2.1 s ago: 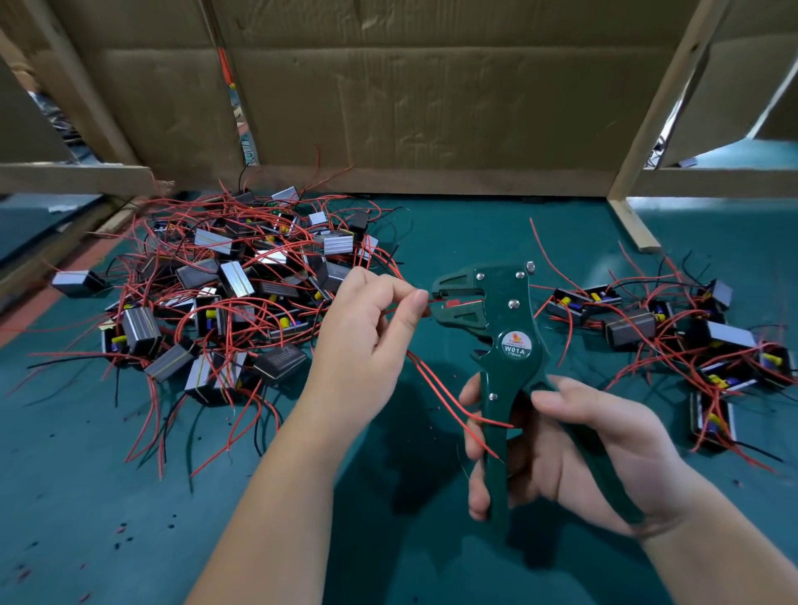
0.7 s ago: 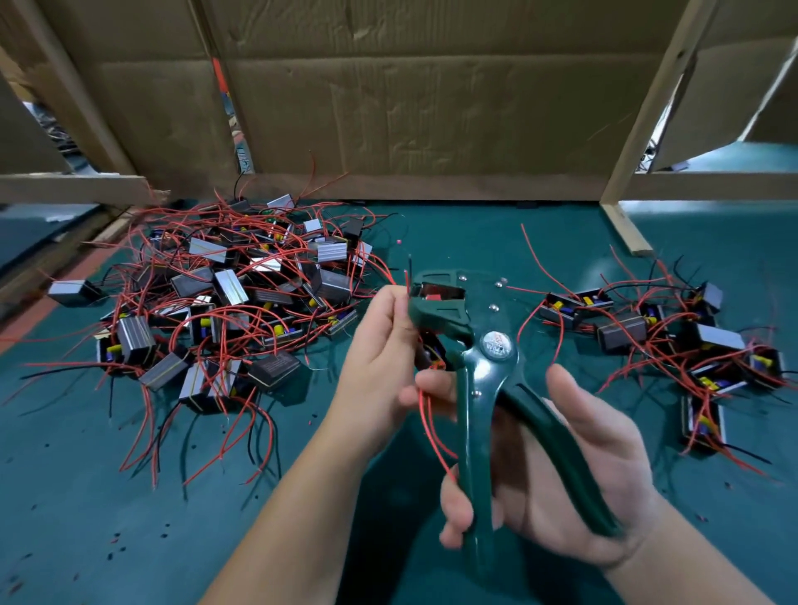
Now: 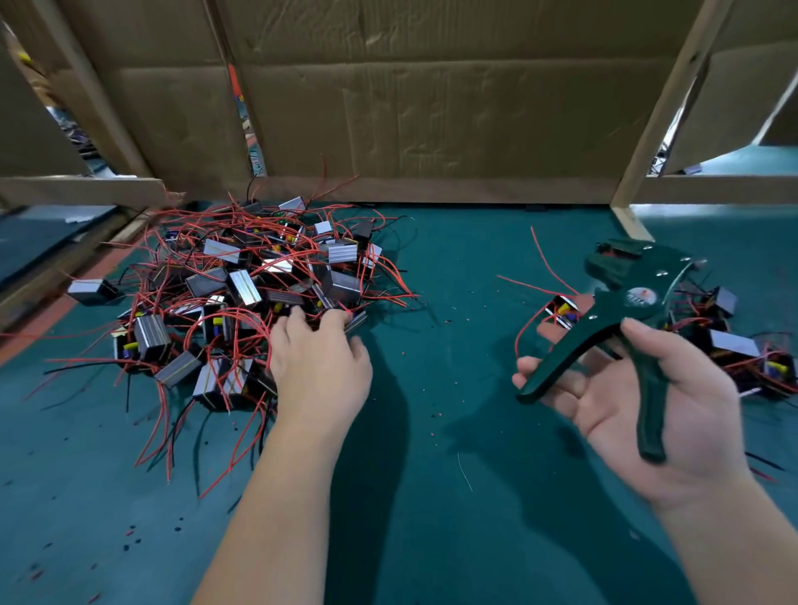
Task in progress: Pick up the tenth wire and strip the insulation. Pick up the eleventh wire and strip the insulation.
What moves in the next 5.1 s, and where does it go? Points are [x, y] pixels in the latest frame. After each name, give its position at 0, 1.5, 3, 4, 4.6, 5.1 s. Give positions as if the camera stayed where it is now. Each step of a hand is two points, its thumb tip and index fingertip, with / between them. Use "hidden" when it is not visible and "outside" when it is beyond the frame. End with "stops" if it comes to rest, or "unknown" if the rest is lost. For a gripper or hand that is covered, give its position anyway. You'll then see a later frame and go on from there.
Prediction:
green wire stripper: [633, 309] [584, 318] [512, 353] [520, 351] [545, 339] [541, 336]
small black module with red wires: hidden [442, 330] [400, 378] hidden [428, 364] [392, 364]
left hand: [346, 329]/[340, 307] [462, 352]/[455, 326] [426, 296]/[427, 311] [423, 310]/[436, 301] [427, 309]/[463, 333] [385, 284]/[410, 309]
right hand: [618, 330]/[575, 316] [599, 374]/[489, 324] [547, 400]/[442, 374] [534, 328]/[484, 407] [556, 321]/[509, 387] [553, 333]/[493, 377]

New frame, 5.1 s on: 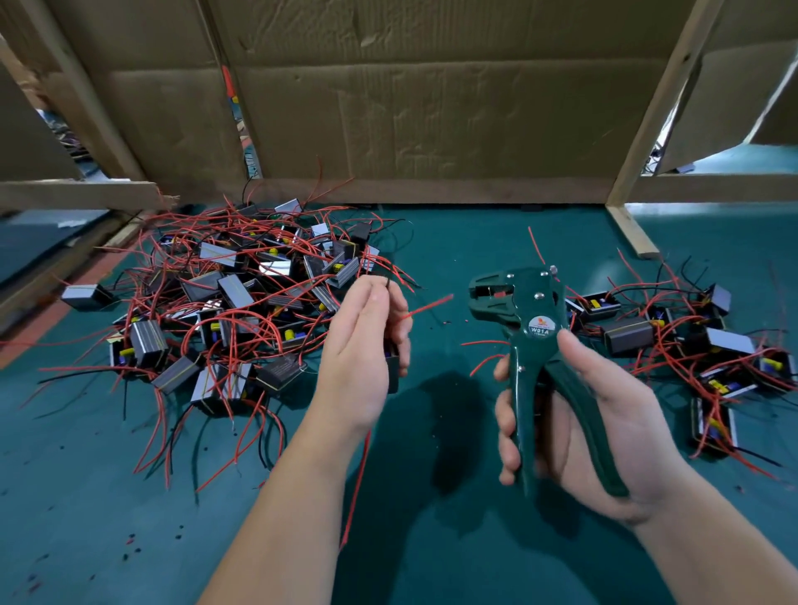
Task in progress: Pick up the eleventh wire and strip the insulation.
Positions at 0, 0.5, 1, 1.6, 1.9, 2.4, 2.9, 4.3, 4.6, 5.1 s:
green wire stripper: [539, 338] [516, 349] [515, 358] [509, 361] [510, 361] [518, 356] [538, 335] [597, 326] [585, 327] [584, 327]
small black module with red wires: [390, 368] hidden hidden hidden hidden hidden [414, 366] [558, 308] hidden hidden
small black module with red wires: hidden hidden hidden hidden hidden hidden hidden hidden [355, 340] [348, 300]
left hand: [382, 287]/[408, 312] [436, 314]/[450, 312] [425, 309]/[433, 313] [425, 311]/[432, 314] [424, 310]/[430, 315] [427, 307]/[434, 314] [401, 307]/[410, 288] [348, 335]/[341, 313] [368, 337]/[351, 325] [366, 286]/[341, 286]
right hand: [551, 335]/[492, 379] [536, 378]/[457, 381] [519, 393]/[463, 404] [517, 404]/[461, 408] [516, 391]/[463, 407] [529, 364]/[473, 409] [546, 342]/[471, 360] [579, 355]/[533, 316] [572, 357]/[518, 313] [593, 368]/[516, 314]

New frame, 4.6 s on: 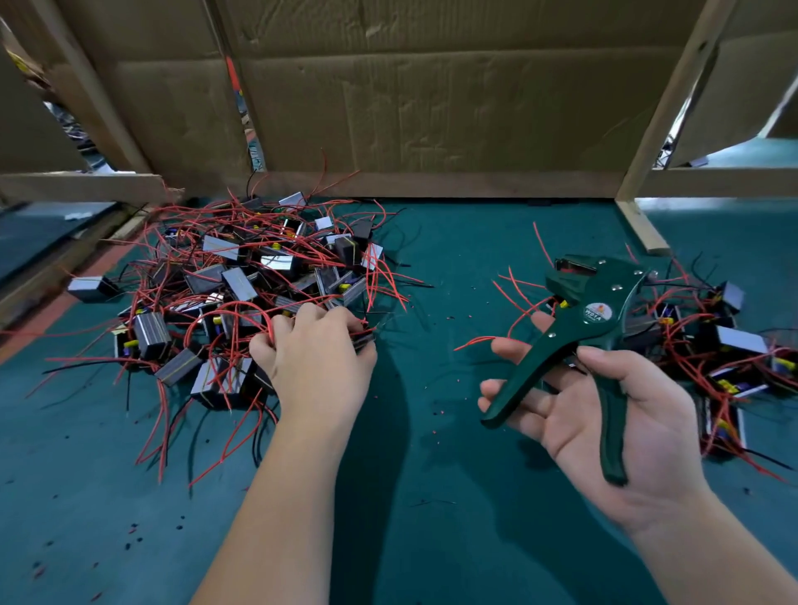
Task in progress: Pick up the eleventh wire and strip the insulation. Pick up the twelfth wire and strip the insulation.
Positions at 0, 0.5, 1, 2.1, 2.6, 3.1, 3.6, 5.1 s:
green wire stripper: [591, 324] [591, 324] [585, 321] [591, 318] [535, 336] [535, 336] [540, 332] [574, 320]
small black module with red wires: [358, 334] [351, 295] [436, 309] [510, 324] [452, 350] [411, 343] hidden hidden
left hand: [371, 332]/[354, 319] [368, 281]/[344, 280] [470, 332]/[354, 215] [452, 304]/[442, 286] [466, 306]/[472, 303] [429, 276]/[433, 273] [441, 298]/[445, 297] [480, 327]/[480, 320]
right hand: [577, 355]/[523, 310] [599, 366]/[520, 310] [594, 367]/[508, 308] [627, 359]/[520, 305] [558, 389]/[456, 346] [553, 396]/[457, 348] [558, 394]/[464, 344] [573, 381]/[483, 318]

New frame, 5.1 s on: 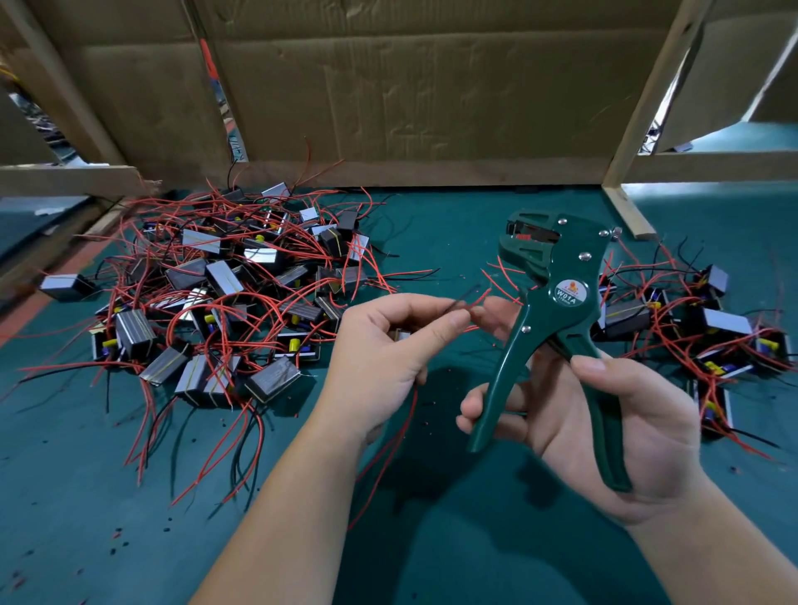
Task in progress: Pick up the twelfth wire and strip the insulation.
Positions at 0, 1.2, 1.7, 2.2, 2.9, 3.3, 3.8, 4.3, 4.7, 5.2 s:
green wire stripper: [565, 306] [501, 349] [503, 350] [521, 328] [506, 342] [506, 349] [509, 347] [524, 329] [497, 341] [597, 302]
small black module with red wires: hidden hidden hidden hidden hidden hidden hidden [382, 331] [416, 347] [545, 295]
left hand: [470, 316]/[470, 309] [404, 300]/[413, 302] [404, 294]/[400, 288] [422, 293]/[440, 291] [406, 295]/[417, 290] [412, 297]/[419, 292] [409, 295]/[420, 290] [364, 253]/[391, 256] [426, 333]/[422, 260] [361, 343]/[345, 286]
right hand: [566, 368]/[473, 306] [512, 406]/[449, 397] [513, 362]/[457, 405] [540, 359]/[457, 361] [519, 387]/[447, 384] [519, 393]/[454, 397] [538, 353]/[459, 398] [533, 355]/[458, 366] [522, 362]/[415, 362] [579, 320]/[549, 322]

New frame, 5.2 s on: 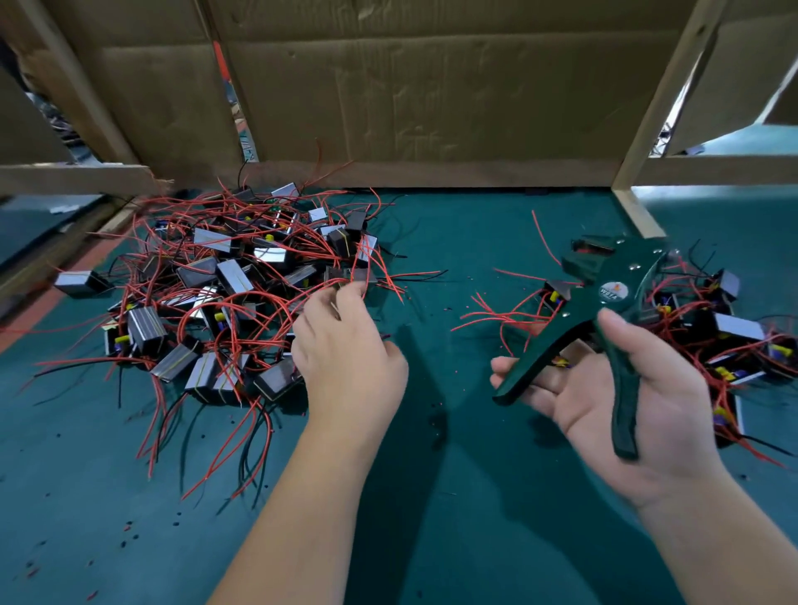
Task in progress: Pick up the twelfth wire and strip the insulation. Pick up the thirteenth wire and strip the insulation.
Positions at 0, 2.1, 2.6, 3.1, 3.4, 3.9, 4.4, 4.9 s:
green wire stripper: [607, 304] hidden hidden [586, 303] [565, 311] [528, 329] [516, 346] [526, 342]
small black module with red wires: [555, 297] hidden hidden hidden hidden [590, 319] stops
small black module with red wires: hidden hidden hidden [475, 360] [447, 353] [410, 357] hidden hidden
left hand: [369, 342]/[354, 286] [429, 307]/[421, 274] [479, 317]/[477, 302] [493, 313]/[498, 327] [476, 300]/[484, 305] [434, 287]/[441, 284] [417, 282]/[428, 288] [417, 272]/[414, 282]

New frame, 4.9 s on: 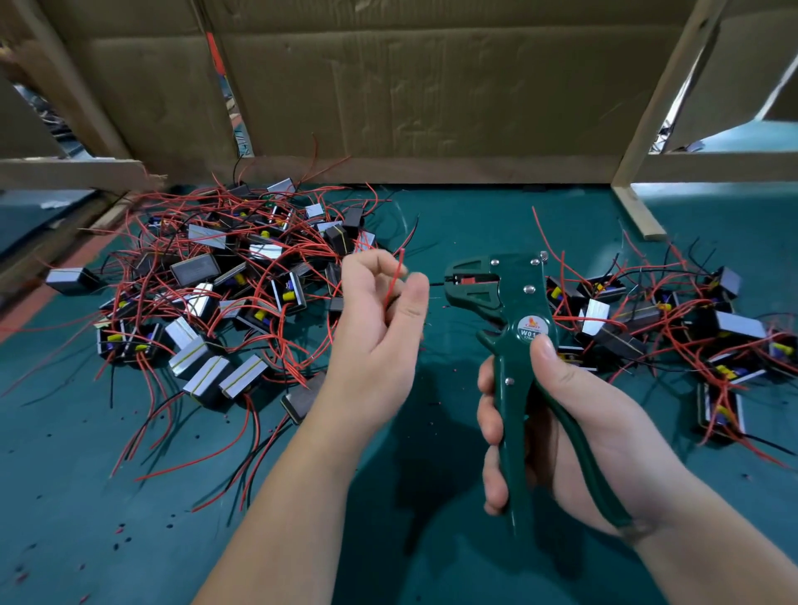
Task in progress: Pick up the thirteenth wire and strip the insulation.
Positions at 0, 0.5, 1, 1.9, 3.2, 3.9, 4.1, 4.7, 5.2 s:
green wire stripper: [529, 341] [535, 330] [512, 350] [517, 338] [522, 331] [602, 310] [602, 307] [535, 316] [585, 299]
small black module with red wires: hidden hidden hidden [426, 365] [612, 333] stops
small black module with red wires: hidden hidden hidden hidden hidden [402, 303] [440, 313] [444, 330] [513, 311]
small black module with red wires: hidden hidden hidden hidden hidden [356, 288] [388, 281] [401, 277] [391, 291]
left hand: [417, 269]/[413, 279] [414, 277]/[428, 294] [405, 286]/[410, 299] [365, 266]/[398, 261] [329, 327]/[336, 268] [361, 293]/[358, 276] [397, 290]/[398, 262] [407, 303]/[411, 254] [399, 307]/[405, 269]
right hand: [537, 338]/[476, 390] [555, 369]/[468, 365] [522, 393]/[455, 397] [541, 319]/[446, 358] [549, 381]/[467, 377] [558, 329]/[575, 315] [563, 326]/[571, 296] [577, 347]/[457, 316] [602, 358]/[499, 289]

